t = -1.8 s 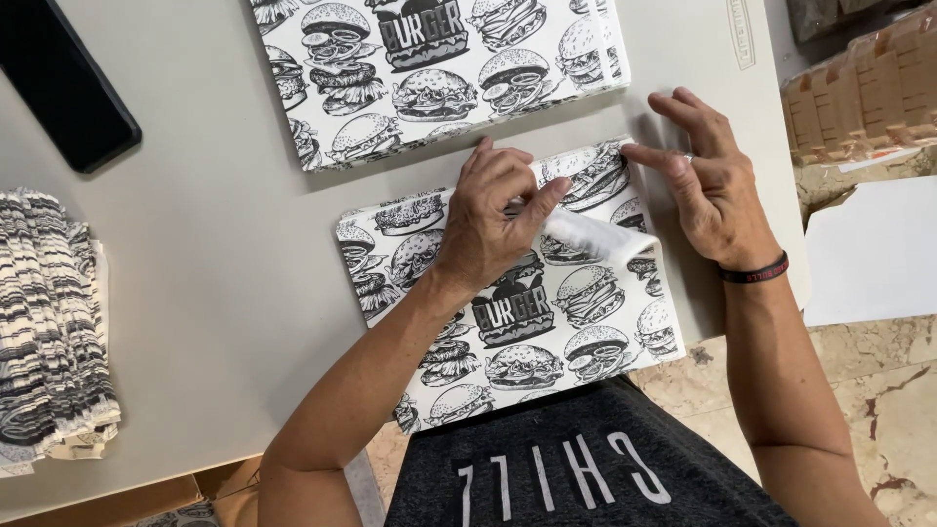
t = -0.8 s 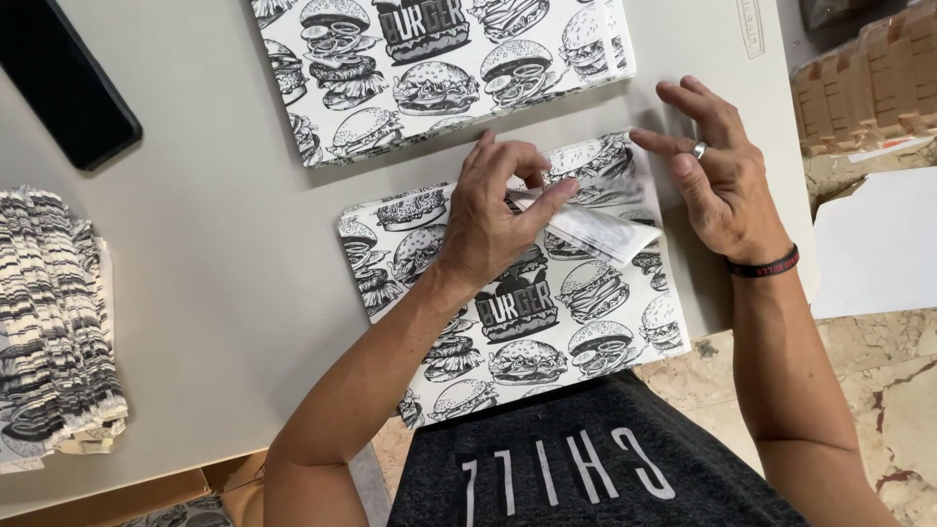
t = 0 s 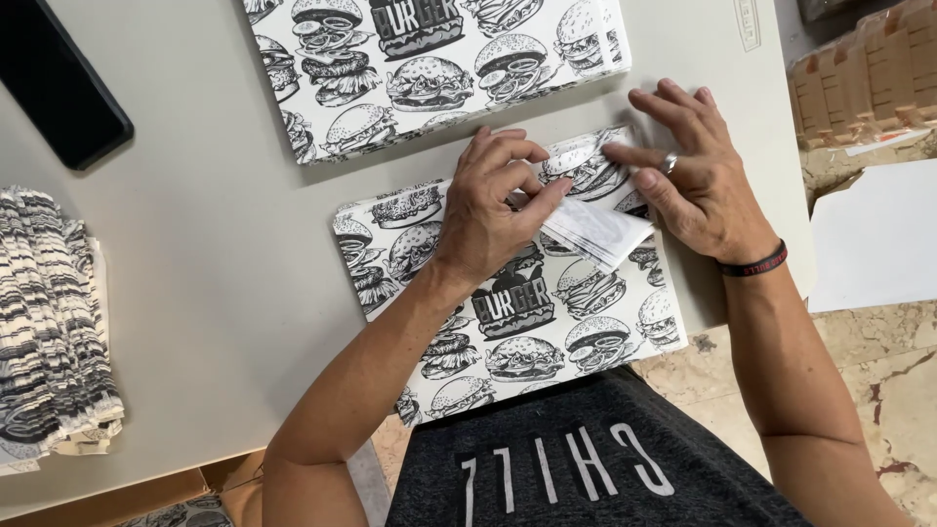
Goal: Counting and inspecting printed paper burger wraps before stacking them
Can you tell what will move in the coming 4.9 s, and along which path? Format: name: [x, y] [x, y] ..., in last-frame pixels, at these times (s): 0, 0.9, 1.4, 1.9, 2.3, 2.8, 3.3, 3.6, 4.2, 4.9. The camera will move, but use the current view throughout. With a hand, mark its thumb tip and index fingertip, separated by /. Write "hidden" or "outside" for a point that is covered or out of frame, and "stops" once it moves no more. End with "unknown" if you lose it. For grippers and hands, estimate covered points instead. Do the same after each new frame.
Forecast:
left hand: [566, 190]/[543, 199] [567, 194]/[571, 174] [551, 213]/[552, 215] [570, 198]/[577, 168] [574, 198]/[578, 178] [579, 198]/[575, 196] [592, 212]/[569, 213] [569, 199]/[557, 199] [567, 193]/[546, 207] [564, 192]/[565, 154]
right hand: [642, 175]/[611, 152] [623, 175]/[628, 177] [628, 169]/[633, 169] [627, 169]/[633, 176] [627, 176]/[642, 189] [635, 183]/[634, 184] [630, 170]/[638, 168] [626, 165]/[627, 152] [631, 180]/[612, 151] [627, 176]/[625, 181]

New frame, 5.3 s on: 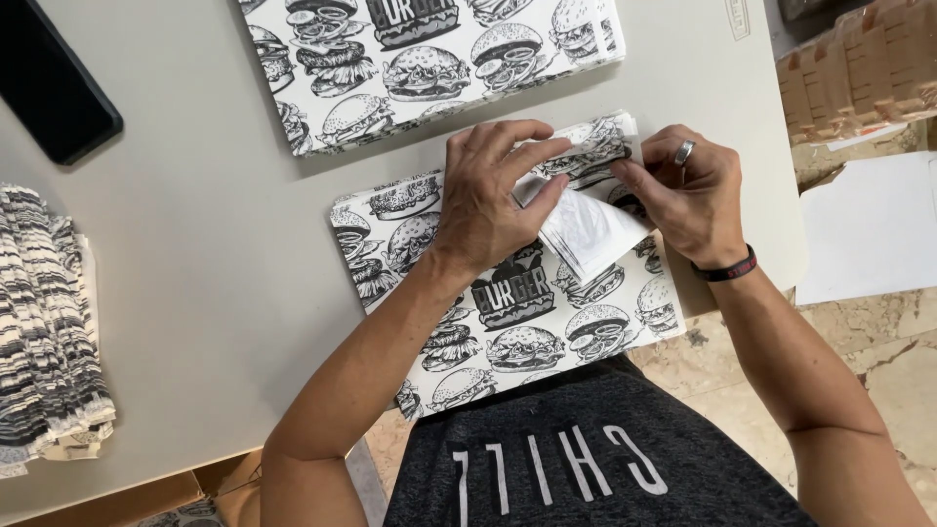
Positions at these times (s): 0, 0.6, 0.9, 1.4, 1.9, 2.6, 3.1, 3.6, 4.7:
left hand: [563, 179]/[569, 148] [581, 189]/[580, 174] [581, 193]/[568, 184] [581, 242]/[571, 224] [576, 195]/[575, 183] [588, 197]/[586, 137] [554, 169]/[540, 197] [567, 179]/[545, 187] [579, 186]/[550, 142]
right hand: [616, 165]/[622, 173] [610, 175]/[628, 186] [600, 197]/[633, 193] [623, 162]/[630, 164] [614, 170]/[631, 180] [631, 193]/[627, 211] [643, 165]/[612, 122] [642, 177]/[595, 141] [669, 159]/[622, 121]

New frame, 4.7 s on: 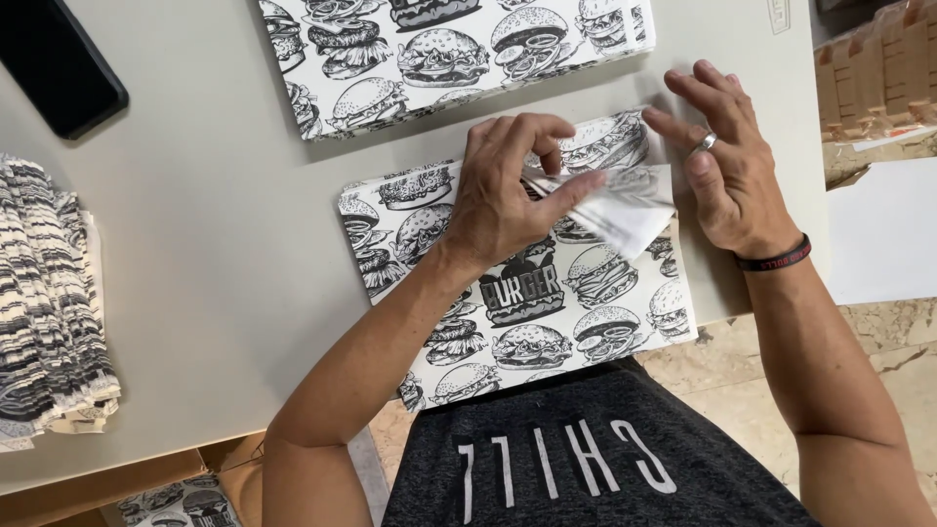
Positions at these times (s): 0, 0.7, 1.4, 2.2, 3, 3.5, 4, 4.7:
left hand: [598, 184]/[570, 136] [584, 171]/[554, 183] [584, 167]/[554, 187] [581, 165]/[550, 187] [580, 164]/[551, 186] [580, 165]/[552, 180] [578, 159]/[549, 183] [580, 162]/[555, 145]
right hand: [697, 162]/[647, 117] [663, 176]/[624, 134] [669, 173]/[630, 133] [668, 168]/[631, 132] [667, 168]/[630, 132] [672, 184]/[616, 140] [679, 165]/[631, 134] [702, 154]/[645, 124]

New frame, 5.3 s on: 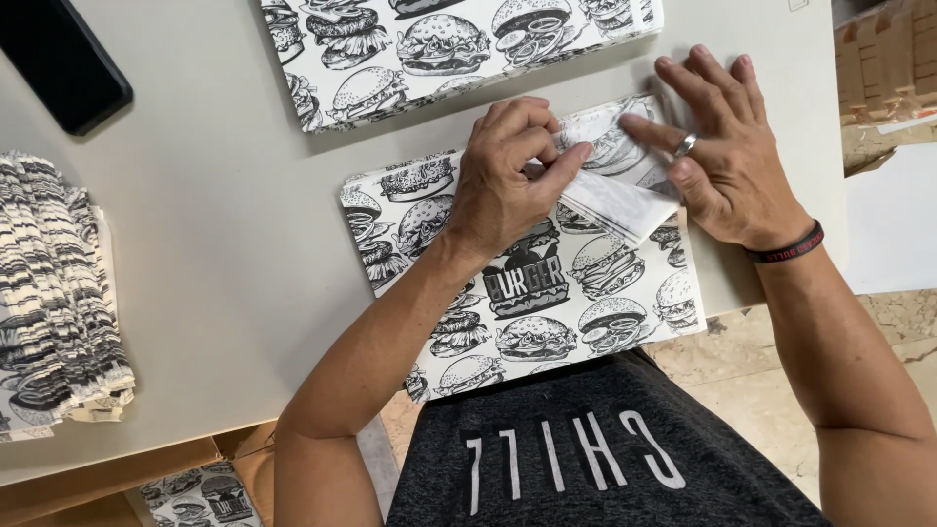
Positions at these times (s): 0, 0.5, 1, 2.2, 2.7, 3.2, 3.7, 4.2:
left hand: [580, 151]/[553, 171] [577, 146]/[553, 172] [583, 155]/[557, 164] [558, 166]/[575, 129] [570, 159]/[555, 170] [581, 156]/[555, 177] [586, 167]/[554, 178] [582, 158]/[553, 175]
right hand: [674, 168]/[626, 124] [681, 153]/[638, 119] [662, 151]/[672, 146] [647, 159]/[666, 168] [725, 155]/[671, 143] [670, 156]/[632, 122] [689, 151]/[651, 112] [665, 165]/[628, 125]

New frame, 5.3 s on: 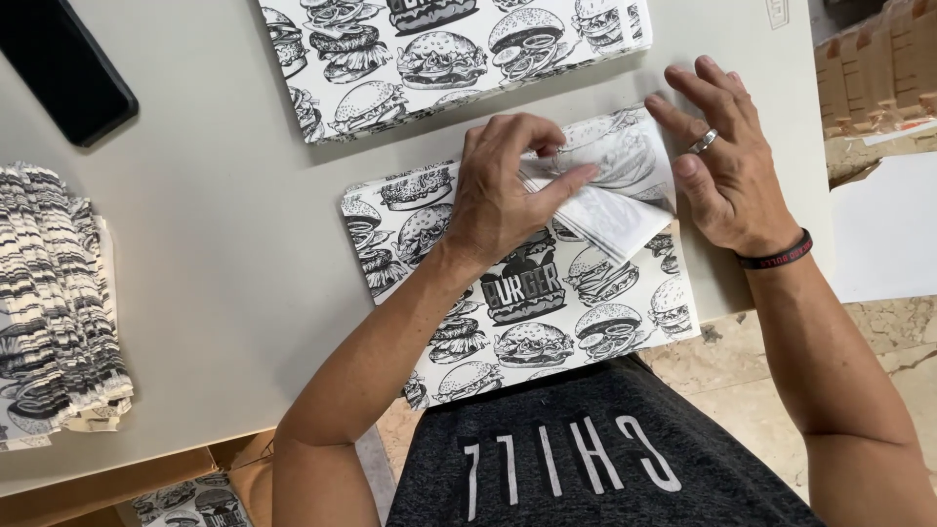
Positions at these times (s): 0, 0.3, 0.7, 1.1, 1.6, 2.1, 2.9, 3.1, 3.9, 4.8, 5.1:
left hand: [589, 176]/[558, 145] [579, 165]/[547, 183] [580, 167]/[550, 180] [577, 160]/[546, 181] [591, 171]/[553, 131] [577, 159]/[554, 181] [574, 154]/[552, 179] [577, 159]/[553, 172] [577, 157]/[542, 184] [580, 155]/[549, 174] [581, 156]/[547, 188]
right hand: [683, 163]/[654, 104] [677, 158]/[637, 129] [668, 173]/[624, 134] [683, 155]/[640, 129] [691, 157]/[647, 113] [671, 161]/[632, 131] [674, 157]/[634, 125] [665, 174]/[618, 141] [664, 158]/[628, 122] [677, 152]/[635, 119] [659, 166]/[623, 126]

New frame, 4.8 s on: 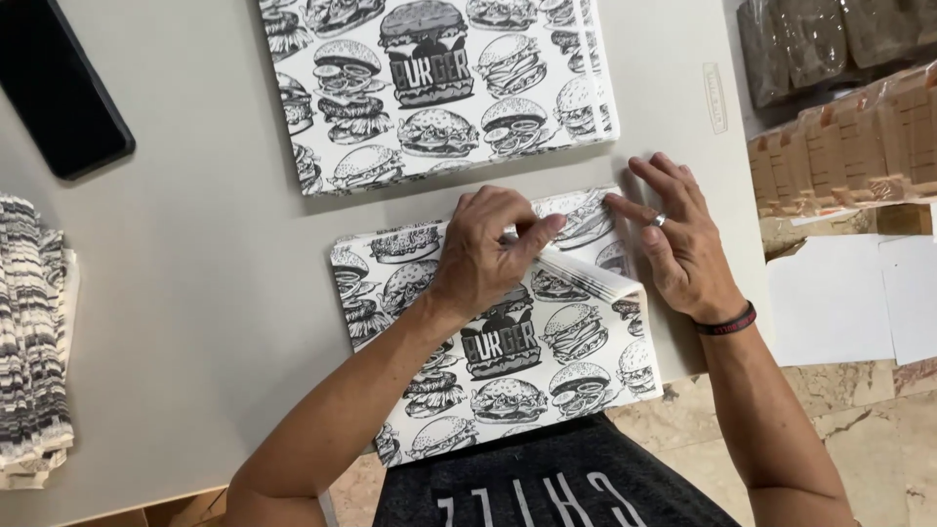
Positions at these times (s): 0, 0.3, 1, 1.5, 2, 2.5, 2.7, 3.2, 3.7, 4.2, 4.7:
left hand: [560, 226]/[531, 239] [559, 226]/[528, 251] [558, 228]/[524, 250] [555, 226]/[522, 250] [554, 221]/[527, 244] [552, 220]/[530, 236] [554, 222]/[538, 229] [556, 226]/[544, 237] [566, 240]/[536, 255] stops
right hand: [642, 230]/[607, 198] [628, 240]/[596, 203] [632, 242]/[601, 194] [618, 302]/[619, 240] [633, 262]/[617, 270] [625, 262]/[607, 253] [622, 258]/[607, 239] [621, 265]/[605, 248] [639, 230]/[615, 189] [628, 232]/[606, 200] [657, 236]/[623, 188]

